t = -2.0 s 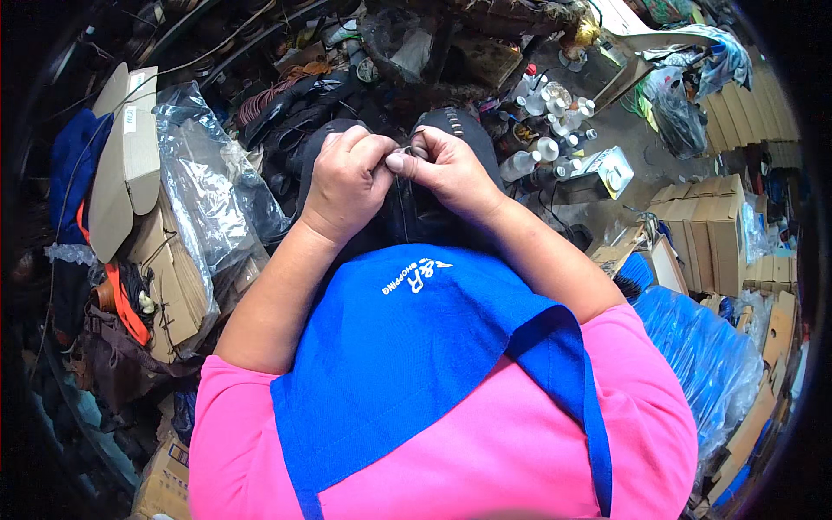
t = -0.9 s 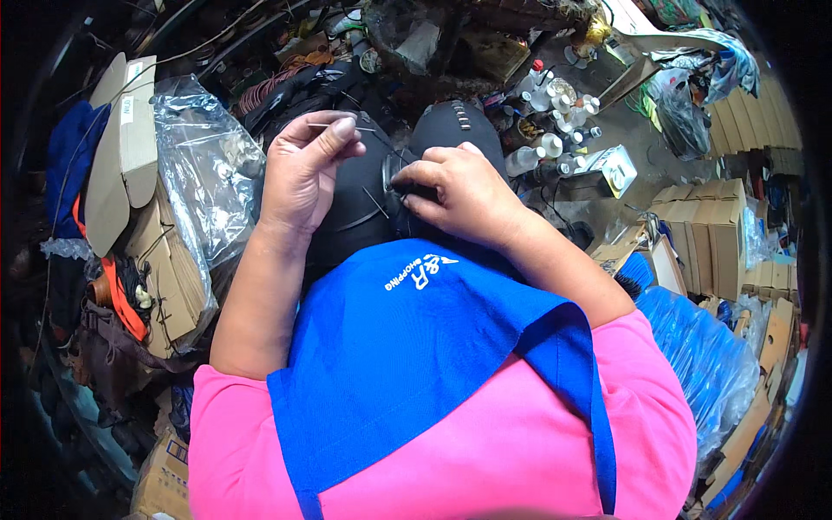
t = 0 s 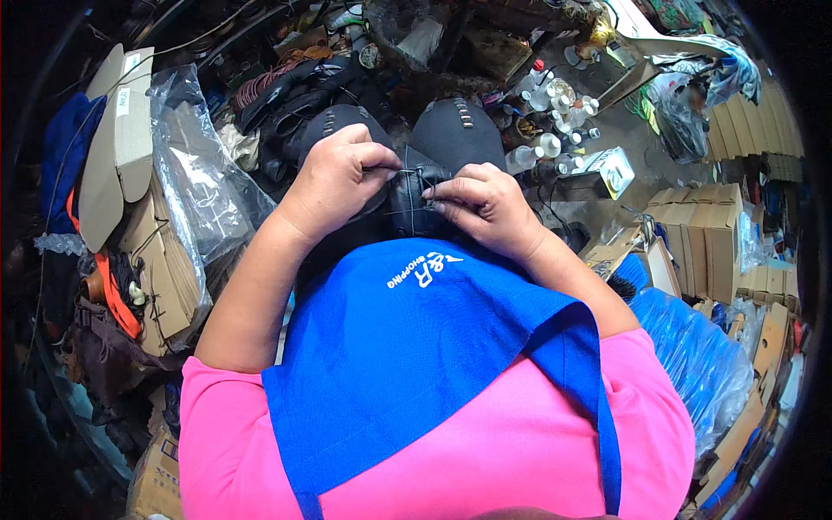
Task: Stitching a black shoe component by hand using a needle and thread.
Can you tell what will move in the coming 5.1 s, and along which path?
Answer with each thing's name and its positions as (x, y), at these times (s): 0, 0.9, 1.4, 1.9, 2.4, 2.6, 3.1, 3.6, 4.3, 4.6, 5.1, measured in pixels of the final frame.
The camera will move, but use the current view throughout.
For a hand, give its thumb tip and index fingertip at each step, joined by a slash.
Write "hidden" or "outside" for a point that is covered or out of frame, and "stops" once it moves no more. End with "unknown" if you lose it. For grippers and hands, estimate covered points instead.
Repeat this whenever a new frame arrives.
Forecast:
black leather shoe upper: (419, 200) (421, 201) (424, 201) (426, 202) (425, 203) (428, 207) (433, 213) (437, 219) (439, 216) (422, 188) (404, 182)
threaded sewing needle: (406, 170) (418, 169) (416, 171) (418, 172) (453, 163) (467, 160) (503, 152) (436, 143) (357, 139) hidden hidden
left hand: (382, 174)/(393, 161) (403, 168)/(411, 158) (397, 168)/(403, 159) (402, 170)/(409, 160) (406, 171)/(413, 166) (419, 175)/(426, 167) (442, 217)/(440, 211) (453, 197)/(454, 193) (431, 193)/(444, 191) (396, 166)/(410, 143) (373, 119)/(368, 109)
right hand: (441, 212)/(434, 199) (449, 215)/(442, 200) (464, 204)/(461, 197) (466, 206)/(462, 197) (458, 212)/(454, 199) (457, 212)/(450, 201) (512, 156)/(502, 144) (446, 171)/(442, 135) (402, 171)/(394, 135) (428, 163)/(441, 135) (445, 180)/(437, 159)

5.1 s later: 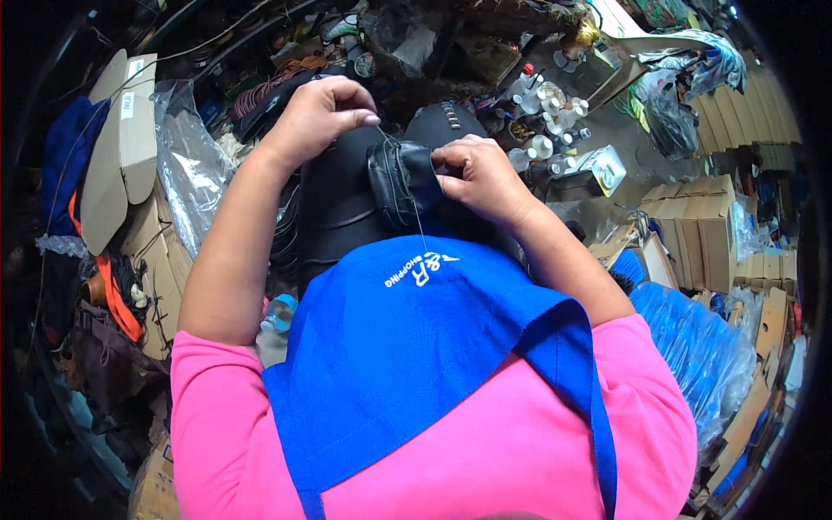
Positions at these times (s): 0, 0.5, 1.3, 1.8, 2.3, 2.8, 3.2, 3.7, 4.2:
threaded sewing needle: (380, 129) (377, 141) (378, 147) (379, 149) (383, 148) (381, 145) (379, 143) (375, 140) (367, 94)
left hand: (372, 121)/(367, 113) (373, 139)/(364, 134) (359, 151)/(377, 144) (358, 154)/(381, 147) (368, 146)/(381, 139) (378, 156)/(388, 145) (389, 196)/(403, 148) (363, 127)/(363, 129) (378, 108)/(381, 113)

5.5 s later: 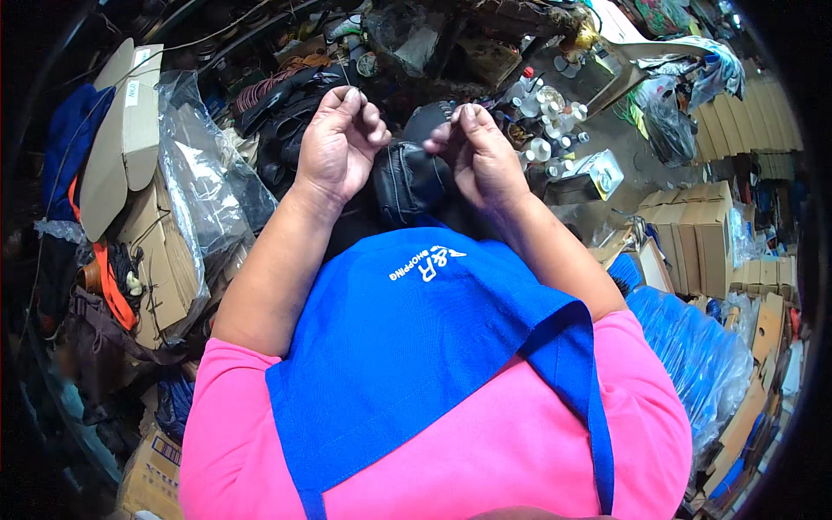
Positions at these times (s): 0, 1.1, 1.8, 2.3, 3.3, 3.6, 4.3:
threaded sewing needle: (454, 114) (455, 104) (451, 104) (453, 136) (449, 136) (449, 139) hidden
threaded sewing needle: (347, 81) (391, 148) (395, 149) (397, 149) hidden hidden (482, 150)
left hand: (357, 90)/(361, 94) (362, 144)/(369, 139) (392, 161)/(390, 156) (380, 148)/(391, 141) (407, 191)/(411, 113) (424, 215)/(414, 135) (448, 130)/(424, 137)
right hand: (465, 106)/(455, 116) (460, 103)/(455, 117) (459, 104)/(447, 113) (446, 183)/(448, 165) (436, 178)/(437, 171) (453, 184)/(448, 174) (499, 156)/(493, 155)

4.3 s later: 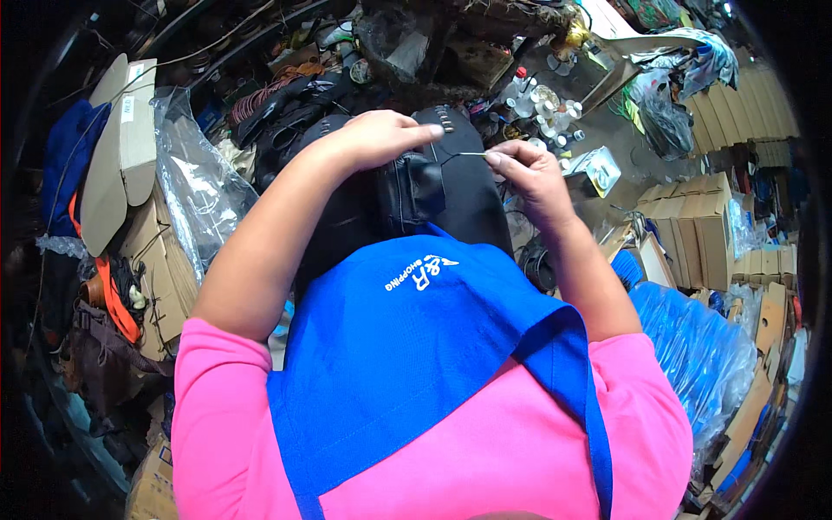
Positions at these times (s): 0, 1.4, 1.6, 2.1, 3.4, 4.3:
threaded sewing needle: (473, 153) (496, 146) (472, 128) (419, 97) hidden (154, 298)
blue-handled scissors: outside outside outside (557, 2) (488, 161) outside
left hand: (438, 135)/(416, 143) (465, 166)/(459, 160) (450, 149)/(446, 151) (434, 133)/(434, 128) (438, 116)/(428, 105) (150, 304)/(147, 307)
right hand: (491, 158)/(485, 157) (535, 3)/outside outside (559, 22)/(560, 20) (503, 200)/(494, 166) outside

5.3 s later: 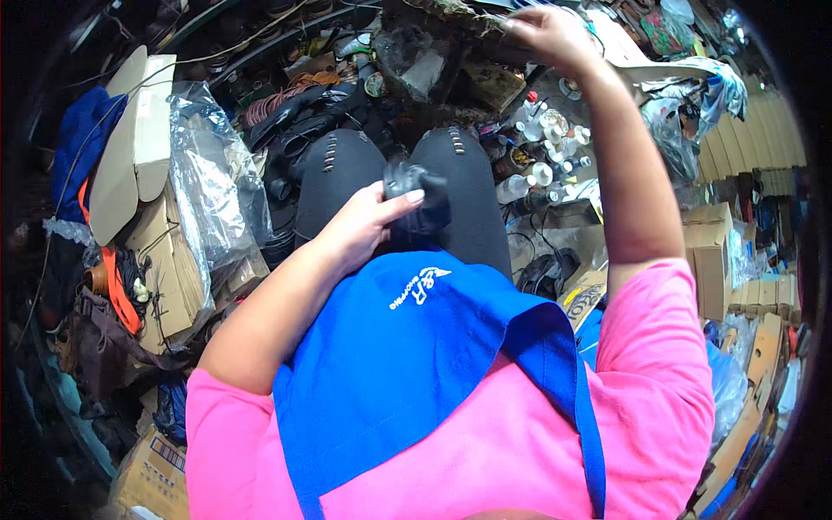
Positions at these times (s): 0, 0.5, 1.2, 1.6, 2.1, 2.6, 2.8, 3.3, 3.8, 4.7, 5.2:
black leather shoe upper: (417, 200) (434, 144) (454, 162) (449, 166) (457, 181) (541, 191) (595, 228) (556, 273) (551, 277) (550, 281) hidden
left hand: (416, 193)/(420, 188) (453, 228)/(452, 207) (436, 149)/(445, 150) (465, 213)/(457, 197) (417, 118)/(408, 93) (396, 88)/(393, 62) (338, 103)/(337, 97) (261, 108)/(263, 107) (503, 201)/(510, 197) (270, 96)/(280, 89) (302, 154)/(298, 155)
right hand: (500, 27)/(512, 23) (466, 161)/(459, 137) (473, 160)/(471, 170) (503, 206)/(485, 181) (492, 197)/(480, 176) (570, 206)/(568, 204) (600, 256)/(599, 256) (548, 300)/(558, 296) (507, 299)/(521, 292) (540, 252)/(551, 240) (491, 137)/(489, 123)

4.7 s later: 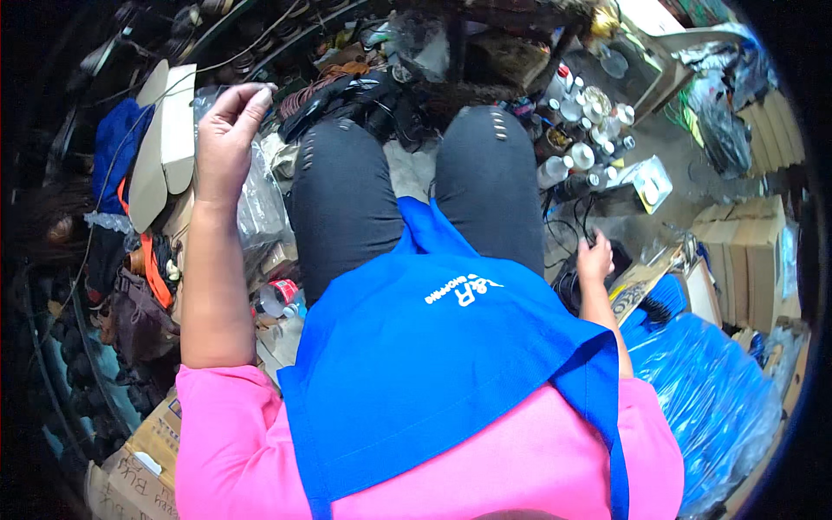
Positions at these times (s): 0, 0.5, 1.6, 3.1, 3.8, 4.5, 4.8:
black leather shoe upper: hidden (375, 107) (383, 101) (406, 116) (457, 155) (459, 145) (444, 120)
left hand: (261, 95)/(272, 87) (329, 143)/(327, 144) (401, 126)/(398, 122) (274, 53)/(278, 56) (411, 98)/(402, 89) (431, 110)/(432, 106) (360, 96)/(367, 90)
right hand: (581, 241)/(594, 228) (501, 111)/(498, 96) (512, 132)/(517, 123) (506, 137)/(501, 110) (483, 172)/(495, 161) (489, 165)/(498, 152) (488, 147)/(497, 130)

